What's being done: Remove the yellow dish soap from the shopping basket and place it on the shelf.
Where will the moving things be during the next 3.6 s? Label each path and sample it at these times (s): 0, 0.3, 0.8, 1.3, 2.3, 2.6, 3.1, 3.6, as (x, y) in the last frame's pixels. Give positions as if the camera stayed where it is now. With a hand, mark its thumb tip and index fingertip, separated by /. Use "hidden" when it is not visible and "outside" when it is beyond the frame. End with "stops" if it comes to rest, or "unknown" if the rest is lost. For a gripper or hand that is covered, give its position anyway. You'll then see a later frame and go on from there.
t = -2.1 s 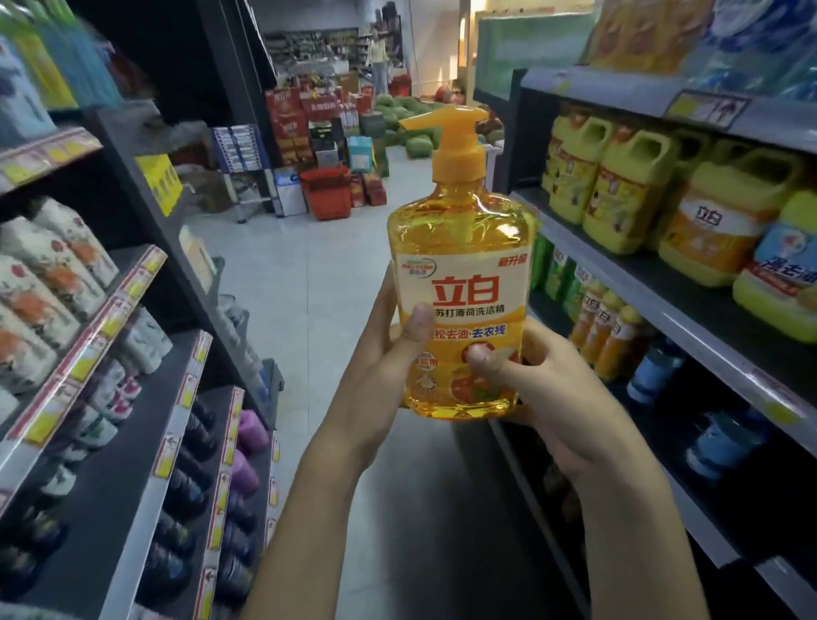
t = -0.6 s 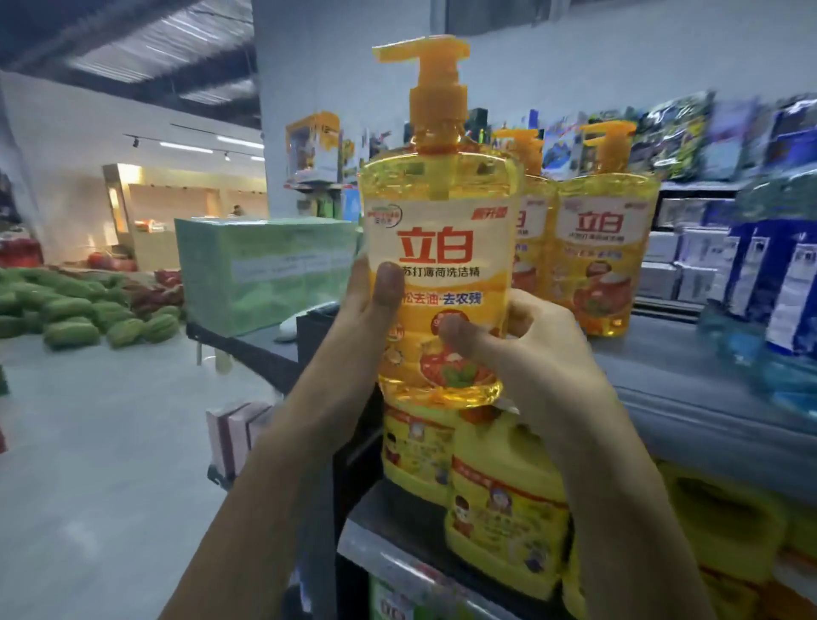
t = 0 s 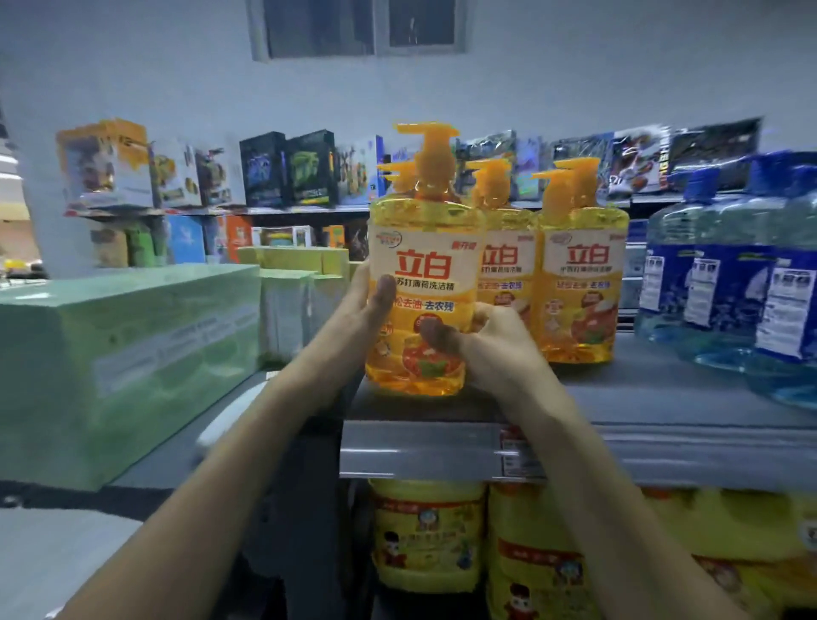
yellow dish soap pump bottle: (423, 291) (414, 297) (415, 294) (402, 292) (415, 317) hidden hidden hidden
left hand: (402, 277)/(403, 259) (419, 302)/(404, 262) (422, 384)/(404, 279) (389, 381)/(401, 309) (538, 461)/(534, 408) unknown
right hand: (413, 316)/(419, 306) (415, 316)/(427, 306) (412, 332)/(451, 292) (402, 358)/(442, 286) (645, 447)/(652, 412) unknown

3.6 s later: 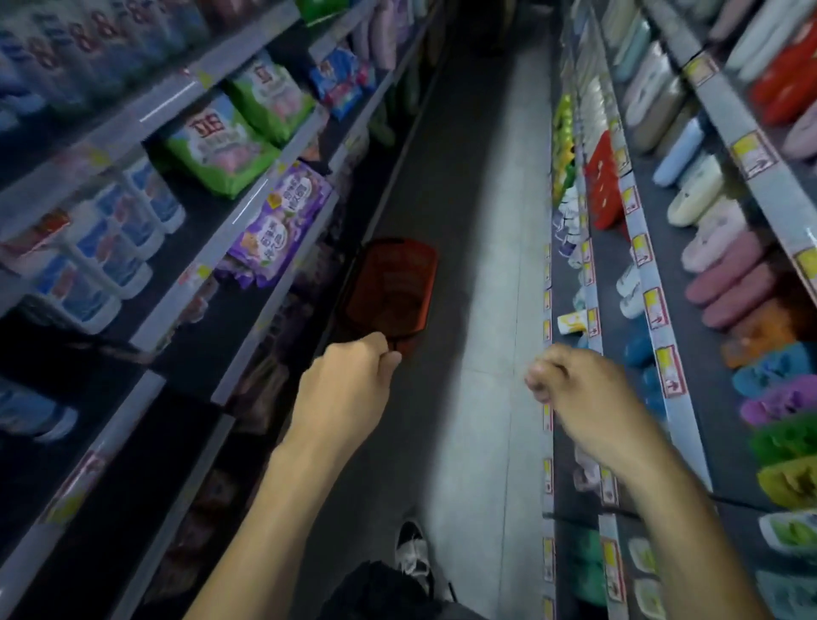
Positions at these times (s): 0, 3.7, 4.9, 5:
yellow dish soap pump bottle: hidden (384, 264) (462, 26) (494, 18)
left hand: (393, 351)/(376, 373) (374, 264)/(367, 286) outside/(482, 5) outside
right hand: (538, 374)/(530, 396) (387, 257)/(379, 259) (457, 52)/(429, 90) (493, 45)/(459, 89)

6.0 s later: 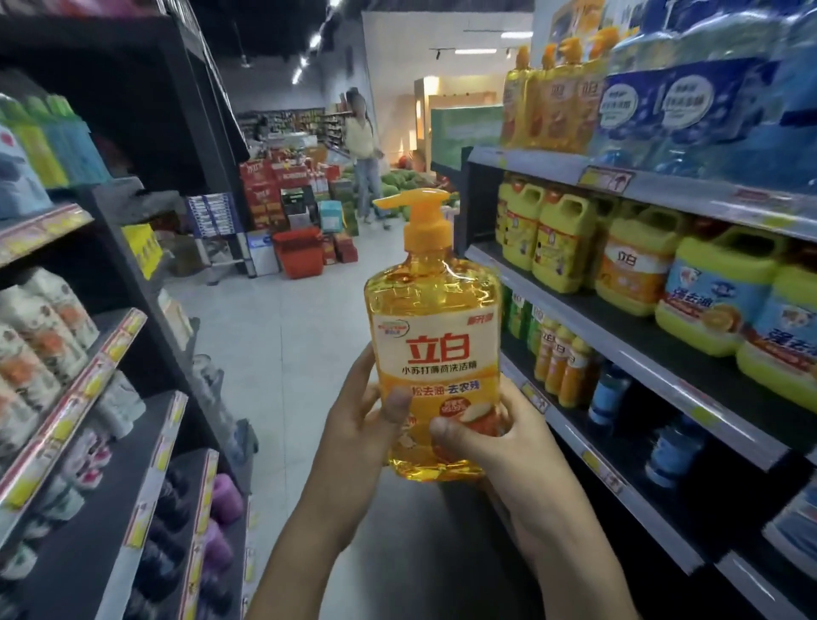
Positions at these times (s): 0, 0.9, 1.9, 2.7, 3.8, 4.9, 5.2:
yellow dish soap pump bottle: (437, 368) (393, 201) (515, 92) (534, 108) (541, 108) hidden hidden
left hand: (408, 383)/(396, 335) (379, 194)/(380, 184) (499, 96)/(516, 86) (505, 130)/(506, 115) (506, 133)/(504, 131) (463, 301)/(449, 298) (384, 414)/(387, 412)
right hand: (429, 426)/(448, 369) (390, 230)/(403, 213) (500, 118)/(513, 104) (522, 133)/(543, 117) (525, 138)/(553, 123) (446, 324)/(435, 327) (328, 464)/(328, 455)

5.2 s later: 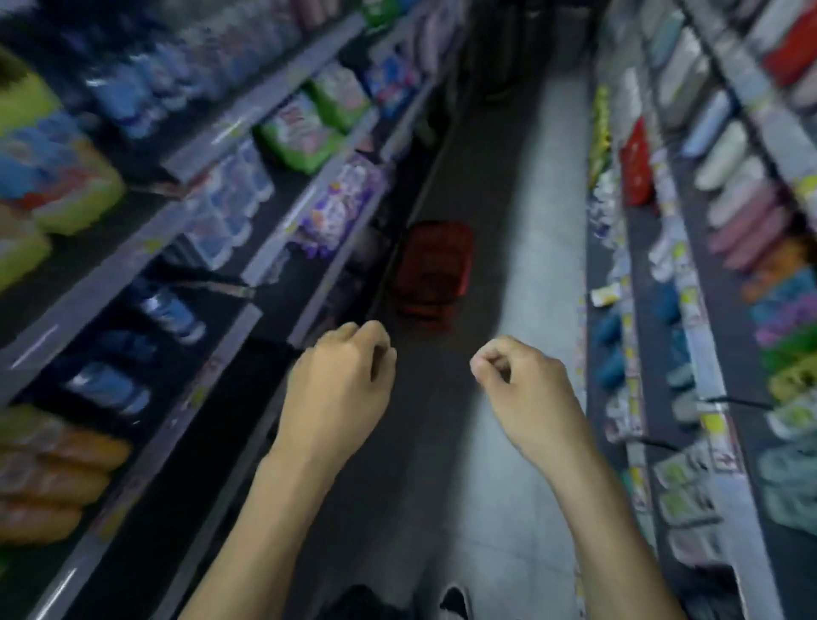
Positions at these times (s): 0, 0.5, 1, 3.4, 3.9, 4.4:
yellow dish soap pump bottle: hidden hidden hidden (423, 309) (419, 269) (414, 215)
left hand: (388, 348)/(381, 354) (473, 233)/(459, 246) (518, 147)/(515, 140) unknown
right hand: (480, 360)/(476, 375) (545, 257)/(556, 281) (566, 169)/(562, 171) unknown

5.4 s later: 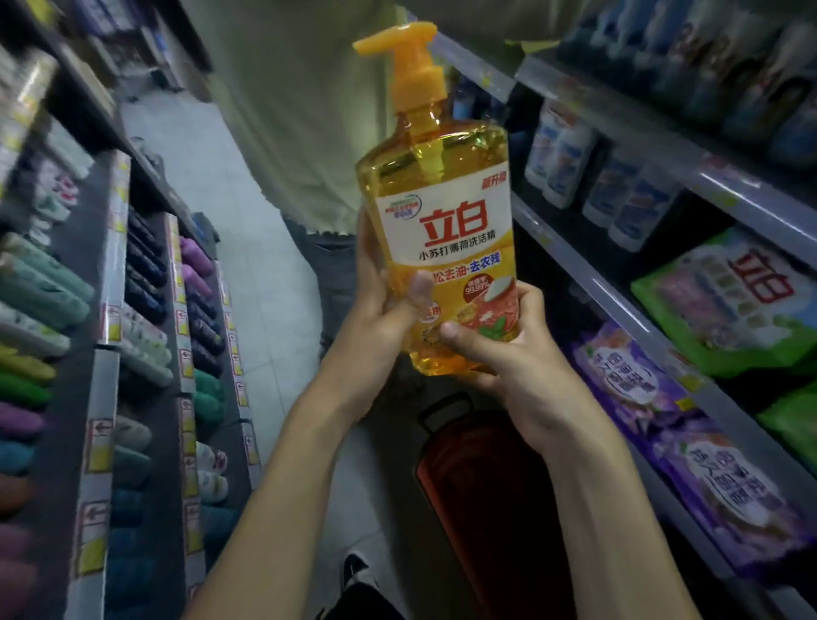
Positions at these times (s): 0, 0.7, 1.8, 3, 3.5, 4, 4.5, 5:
yellow dish soap pump bottle: (447, 247) (19, 144) outside outside outside outside outside outside
left hand: (431, 270)/(381, 206) outside outside outside outside outside outside outside
right hand: (444, 333)/(482, 280) (46, 196)/(69, 146) (109, 5)/outside outside outside outside outside outside

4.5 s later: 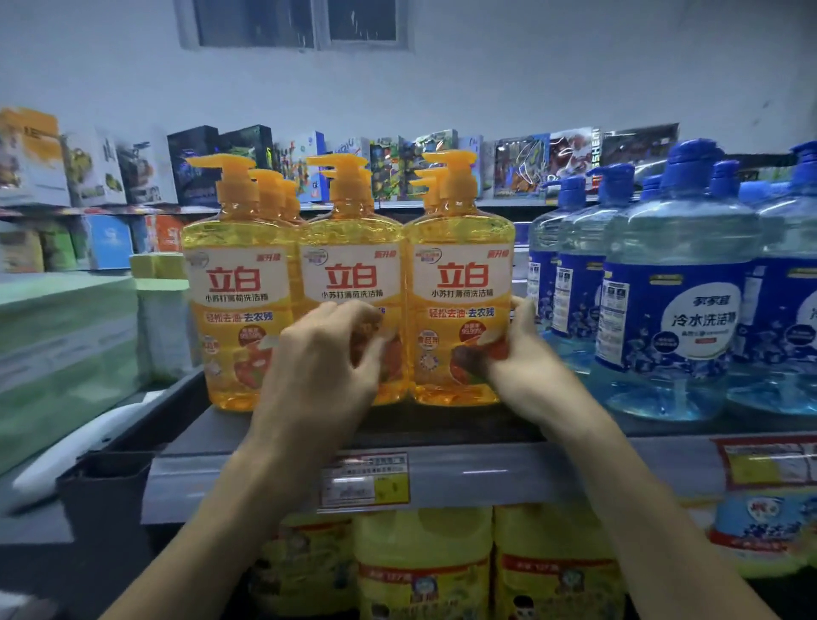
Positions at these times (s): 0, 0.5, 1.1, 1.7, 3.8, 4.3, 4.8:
left hand: (387, 340)/(381, 305) (281, 377)/(256, 318) (281, 372)/(260, 326) (573, 364)/(532, 266) (436, 619)/(351, 530) (315, 541)/(247, 509) (312, 532)/(268, 479)
right hand: (458, 354)/(486, 298) (445, 350)/(493, 284) (426, 359)/(458, 243) (697, 340)/(767, 267) (526, 590)/(619, 512) (449, 604)/(509, 548) (378, 605)/(451, 523)

